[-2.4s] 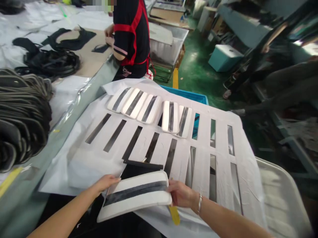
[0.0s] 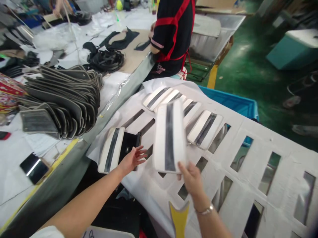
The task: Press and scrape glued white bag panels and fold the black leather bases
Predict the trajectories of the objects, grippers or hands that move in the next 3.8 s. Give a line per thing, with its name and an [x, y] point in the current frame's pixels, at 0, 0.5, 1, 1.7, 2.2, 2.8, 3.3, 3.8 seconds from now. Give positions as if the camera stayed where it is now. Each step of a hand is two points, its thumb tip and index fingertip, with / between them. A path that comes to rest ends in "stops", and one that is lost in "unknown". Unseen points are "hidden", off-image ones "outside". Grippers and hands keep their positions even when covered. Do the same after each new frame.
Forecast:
white bag panel with black base: [170, 136] [150, 147] [136, 154] [131, 150] stops
white bag panel with black base: [205, 130] [205, 130] [204, 121] [155, 145] [154, 152] [153, 156] stops
white bag panel with black base: [190, 110] [190, 110] [190, 110] [190, 110] [190, 110] [184, 104] [199, 107] [192, 134]
right hand: [178, 163]/[180, 172] [192, 155]/[184, 155] [204, 124]/[208, 127] [163, 157]/[159, 159] [158, 174]/[162, 168] [182, 112]/[182, 117] [198, 111]/[200, 117] [198, 164]/[199, 171]

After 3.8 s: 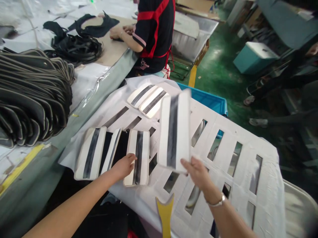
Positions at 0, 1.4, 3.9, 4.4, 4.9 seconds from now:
white bag panel with black base: [175, 132] [162, 168] [163, 164] stops
white bag panel with black base: [154, 102] [154, 102] hidden [216, 184] [224, 182]
left hand: [133, 164]/[137, 159] [155, 188]/[160, 171] [138, 115]/[138, 108] [138, 107]/[137, 105] [141, 111]/[145, 107]
right hand: [181, 160]/[182, 166] [157, 120]/[157, 119] unknown

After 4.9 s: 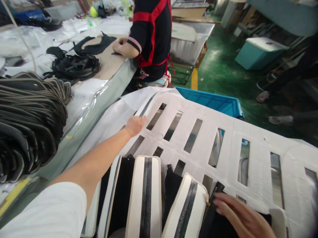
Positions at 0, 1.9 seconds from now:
white bag panel with black base: [148, 105] [159, 78]
left hand: [142, 123]/[146, 118] [125, 141]/[122, 132]
right hand: [203, 190]/[203, 185] [160, 79]/[158, 78]

